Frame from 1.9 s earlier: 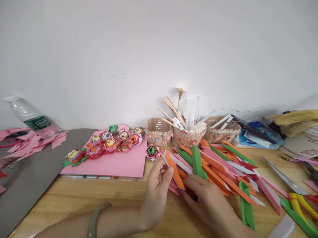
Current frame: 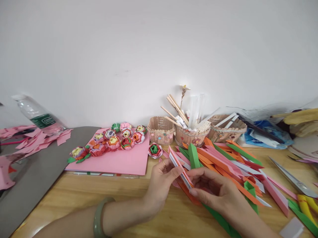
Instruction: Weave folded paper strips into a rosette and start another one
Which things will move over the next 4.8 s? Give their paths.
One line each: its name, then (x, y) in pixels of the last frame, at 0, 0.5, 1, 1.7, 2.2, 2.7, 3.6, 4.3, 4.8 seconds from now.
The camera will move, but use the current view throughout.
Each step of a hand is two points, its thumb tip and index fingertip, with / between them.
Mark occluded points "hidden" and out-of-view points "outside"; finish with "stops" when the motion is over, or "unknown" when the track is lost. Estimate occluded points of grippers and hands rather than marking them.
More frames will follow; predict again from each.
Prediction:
stack of folded paper strips with white outer strip: (181, 169) (181, 166) (181, 166) (184, 168) (186, 172) (186, 174) (186, 174) (180, 168) (184, 173)
pink folded paper strip: (182, 167) (182, 164) (182, 165) (186, 169) (189, 173) hidden hidden hidden hidden
green folded paper strip: (194, 157) (194, 157) (194, 159) (190, 170) (191, 166) (189, 167) (189, 171) (182, 165) (186, 172)
left hand: (184, 166)/(184, 164) (184, 166)/(188, 164) (185, 165)/(187, 166) (188, 170)/(190, 164) (191, 174)/(189, 159) (192, 176)/(187, 162) (195, 180)/(189, 161) (187, 170)/(187, 165) (182, 164)/(185, 167)
right hand: (188, 187)/(184, 180) (188, 186)/(184, 182) (194, 167)/(200, 167) (191, 172)/(188, 169) (191, 175)/(185, 173) (195, 179)/(185, 175) (198, 181)/(192, 176) (198, 185)/(185, 172) (193, 195)/(182, 172)

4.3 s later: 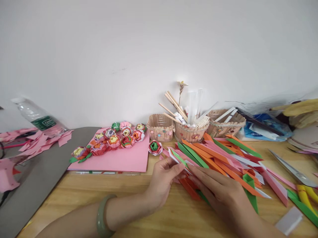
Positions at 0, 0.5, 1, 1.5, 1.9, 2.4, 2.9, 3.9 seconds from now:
stack of folded paper strips with white outer strip: (180, 163) (184, 168) (187, 171) (194, 183) (192, 182) (191, 180) (194, 186) (193, 177)
green folded paper strip: (181, 159) (185, 166) (190, 172) (198, 186) (196, 185) (193, 186) (195, 189) (196, 179)
left hand: (187, 164)/(187, 160) (181, 158)/(184, 162) (187, 164)/(191, 171) (198, 177)/(203, 179) (199, 179)/(202, 178) (199, 177)/(205, 192) (202, 181)/(207, 201) (194, 172)/(197, 176)
right hand: (198, 179)/(185, 167) (193, 188)/(181, 167) (192, 199)/(186, 170) (198, 209)/(186, 154) (193, 208)/(185, 157) (192, 200)/(184, 156) (201, 178)/(188, 167) (193, 173)/(194, 178)

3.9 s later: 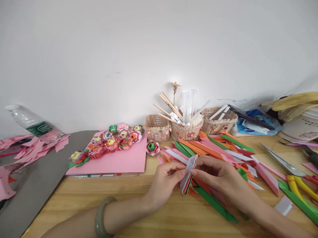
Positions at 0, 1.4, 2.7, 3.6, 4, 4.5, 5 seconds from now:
stack of folded paper strips with white outer strip: (189, 174) (188, 170) (190, 174) (192, 166) (197, 171) (189, 165) (193, 164)
orange folded paper strip: hidden hidden hidden hidden (198, 166) (210, 173) (196, 175)
pink folded paper strip: hidden (191, 173) (188, 173) (190, 165) (195, 170) (192, 167) hidden
green folded paper strip: (191, 175) (187, 170) (191, 175) (194, 167) (199, 172) (190, 163) (193, 167)
left hand: (189, 169)/(193, 172) (187, 169)/(184, 162) (194, 177)/(188, 169) (195, 179)/(196, 164) (200, 184)/(196, 166) (191, 172)/(191, 160) (194, 177)/(196, 163)
right hand: (189, 170)/(190, 175) (189, 168)/(191, 171) (191, 165)/(194, 169) (198, 158)/(195, 155) (200, 155)/(203, 165) (221, 151)/(217, 148) (207, 160)/(206, 163)

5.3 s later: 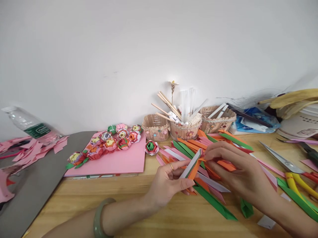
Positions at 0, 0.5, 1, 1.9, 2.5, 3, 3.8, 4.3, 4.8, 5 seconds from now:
stack of folded paper strips with white outer strip: (191, 165) (189, 165) (191, 167) (190, 167) (191, 166) (189, 163) (184, 163) (181, 156) stops
orange folded paper strip: (193, 171) (194, 170) (196, 170) (193, 171) (193, 170) (189, 170) (198, 188) (195, 192) stops
pink folded paper strip: hidden hidden hidden hidden hidden hidden (185, 171) (189, 188) (187, 189) (187, 193)
green folded paper strip: (192, 169) (192, 168) (196, 169) (194, 170) (195, 166) (193, 164) (190, 162) (187, 159) (184, 178) (184, 178)
left hand: (196, 181)/(194, 161) (195, 179)/(194, 161) (196, 181)/(197, 164) (191, 174)/(192, 160) (186, 169)/(191, 160) (181, 163)/(185, 160) (179, 162)/(182, 161) (178, 161)/(180, 156) stops
right hand: (207, 160)/(206, 164) (204, 157)/(205, 160) (204, 159)/(203, 155) (202, 162)/(201, 163) (202, 160)/(196, 157) (200, 161)/(196, 153) (202, 162)/(199, 166) (200, 174)/(191, 172) (194, 184)/(187, 184) (194, 182)/(188, 185)

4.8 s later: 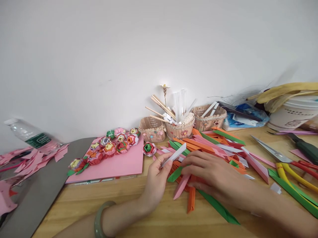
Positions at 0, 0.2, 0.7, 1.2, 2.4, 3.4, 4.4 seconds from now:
stack of folded paper strips with white outer strip: (174, 155) (174, 155) (177, 157) (182, 160) (177, 156) (181, 159) (182, 163)
pink folded paper strip: (182, 185) (183, 189) (184, 165) (188, 162) (179, 156) (181, 158) (181, 161)
green folded paper strip: (175, 175) (175, 175) (175, 175) (175, 175) (179, 171) (181, 164) (185, 164)
left hand: (173, 159)/(177, 154) (172, 158)/(175, 153) (176, 161)/(178, 152) (176, 163)/(180, 156) (174, 160)/(175, 152) (175, 163)/(178, 155) (178, 165)/(181, 159)
right hand: (188, 180)/(182, 180) (189, 178)/(184, 181) (191, 160)/(189, 163) (192, 158)/(194, 161) (191, 155)/(187, 151) unknown

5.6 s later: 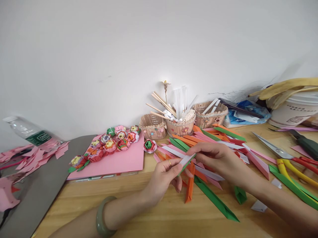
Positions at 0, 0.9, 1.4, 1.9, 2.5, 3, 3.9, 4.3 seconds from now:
stack of folded paper strips with white outer strip: (185, 163) (184, 166) (179, 158) (182, 151) (185, 168) (188, 155) (183, 161) (183, 168)
orange folded paper strip: (190, 183) (190, 183) (190, 183) (191, 183) (185, 158) (185, 151) (183, 160) (183, 163)
green folded paper strip: (186, 165) hidden hidden hidden hidden hidden hidden (179, 184)
left hand: (183, 163)/(190, 160) (187, 169)/(189, 177) (176, 158)/(174, 162) (190, 176)/(181, 173) (184, 167)/(177, 167) (172, 160)/(177, 153) (183, 164)/(185, 154) (188, 169)/(189, 174)
right hand: (193, 153)/(186, 157) (188, 160)/(185, 162) (190, 156)/(184, 152) (192, 152)/(186, 152) (198, 158)/(193, 164) (197, 151)/(195, 153) (191, 154)/(192, 149) (189, 157)/(183, 151)

